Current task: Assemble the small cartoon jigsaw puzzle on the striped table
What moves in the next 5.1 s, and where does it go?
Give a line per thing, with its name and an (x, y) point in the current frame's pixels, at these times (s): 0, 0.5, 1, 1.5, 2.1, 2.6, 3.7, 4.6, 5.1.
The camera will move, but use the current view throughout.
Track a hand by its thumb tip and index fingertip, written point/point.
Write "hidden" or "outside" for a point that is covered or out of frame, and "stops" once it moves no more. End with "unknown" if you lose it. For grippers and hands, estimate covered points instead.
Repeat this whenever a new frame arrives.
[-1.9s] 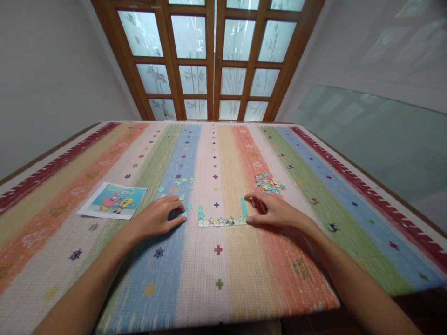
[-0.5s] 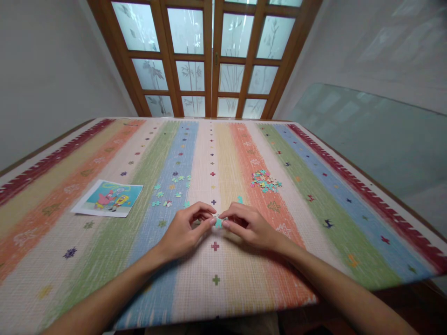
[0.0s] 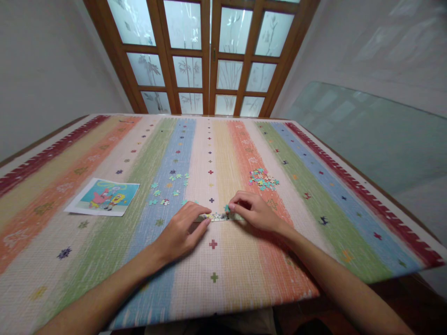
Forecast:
turquoise jigsaw edge piece: (227, 208) (236, 192) stops
left hand: (208, 221)/(213, 215) (201, 220)/(205, 212) (202, 221)/(207, 213) (201, 221)/(206, 213) (198, 221)/(201, 210) (193, 217)/(193, 197) (194, 221)/(192, 219) stops
right hand: (230, 206)/(231, 213) (239, 190)/(240, 195) (239, 190)/(239, 194) (240, 198)/(237, 200) (241, 208)/(238, 196) (243, 210)/(241, 188) (243, 212)/(241, 201) (244, 209)/(242, 207) (244, 210)/(243, 208)

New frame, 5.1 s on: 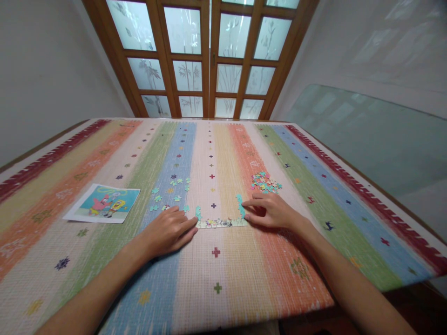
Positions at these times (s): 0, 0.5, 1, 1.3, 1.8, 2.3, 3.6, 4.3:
left hand: (195, 228)/(195, 228) (195, 228)/(193, 230) (196, 229)/(199, 226) (201, 234)/(201, 231) (204, 238)/(204, 227) (210, 245)/(208, 228) (202, 233)/(198, 227) (202, 233)/(198, 229)
right hand: (247, 215)/(245, 213) (247, 214)/(245, 213) (246, 213)/(245, 214) (246, 213)/(244, 212) (246, 212)/(243, 211) (247, 212)/(245, 212) (246, 212)/(243, 211) (246, 201)/(242, 203)

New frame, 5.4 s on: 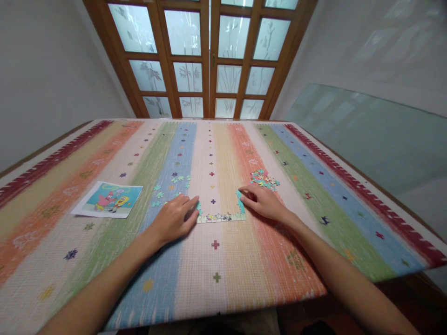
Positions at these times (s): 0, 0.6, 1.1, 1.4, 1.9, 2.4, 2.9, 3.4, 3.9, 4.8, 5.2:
turquoise jigsaw edge piece: (198, 205) (199, 207) (199, 206) (200, 207) (199, 207) (199, 207) (205, 193) stops
left hand: (197, 211)/(200, 200) (198, 211)/(198, 208) (196, 211)/(196, 206) (197, 212)/(198, 209) (196, 213)/(197, 215) (197, 209)/(197, 210) (202, 193)/(206, 196) (243, 225)/(243, 220) (247, 229)/(246, 220) stops

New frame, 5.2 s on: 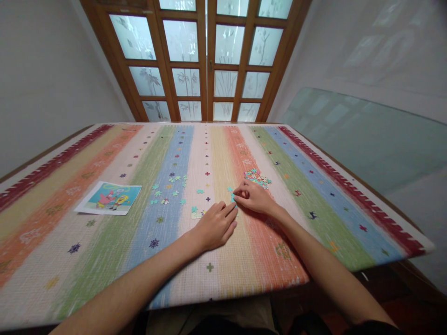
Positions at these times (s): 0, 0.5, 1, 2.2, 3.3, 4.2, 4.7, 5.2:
turquoise jigsaw edge piece: (233, 196) (233, 196) (233, 193) hidden (195, 192) (195, 197) stops
left hand: (237, 223)/(240, 215) (237, 223)/(239, 215) (237, 222)/(240, 215) (199, 191)/(204, 193) (192, 193)/(195, 192) (195, 196)/(194, 196) (192, 195)/(191, 196) (192, 196)/(191, 198)
right hand: (236, 197)/(235, 197) (235, 197)/(235, 196) (234, 192)/(236, 190) (238, 213)/(241, 210) (236, 213)/(235, 208) stops

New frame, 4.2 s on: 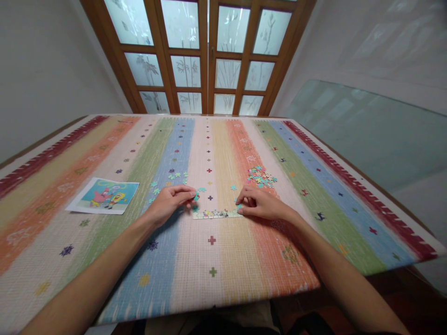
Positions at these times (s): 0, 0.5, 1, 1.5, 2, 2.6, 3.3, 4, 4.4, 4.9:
turquoise jigsaw edge piece: (202, 190) (202, 190) (202, 190) (202, 190) (202, 190) (202, 190) (202, 190) (202, 190) (203, 193) (229, 189)
left hand: (197, 196)/(196, 195) (193, 194)/(192, 195) (193, 195)/(192, 197) (196, 200)/(196, 204) (193, 201)/(194, 203) (195, 202)/(195, 203) (196, 217)/(191, 216) (195, 218)/(185, 222) stops
right hand: (239, 212)/(239, 208) (239, 211)/(239, 208) (239, 211)/(239, 208) (239, 212)/(239, 208) (239, 212)/(239, 208) (240, 211)/(239, 208) (240, 202)/(240, 202) (211, 195)/(209, 195) (206, 194)/(206, 195) (231, 188)/(225, 185)

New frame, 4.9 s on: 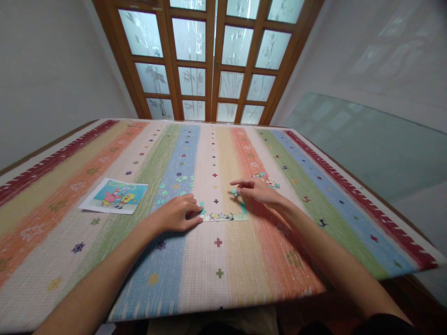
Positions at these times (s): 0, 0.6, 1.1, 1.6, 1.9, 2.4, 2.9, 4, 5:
turquoise jigsaw edge piece: (235, 193) (248, 196) (248, 196) (248, 194) (244, 197) (240, 199) stops
right hand: (236, 192)/(230, 189) (248, 194)/(248, 194) (249, 194)/(251, 195) (250, 192)/(251, 195) (246, 196)/(246, 198) (244, 198)/(241, 200) (244, 198)/(242, 199) (243, 200)/(241, 200) (245, 197)/(236, 198)

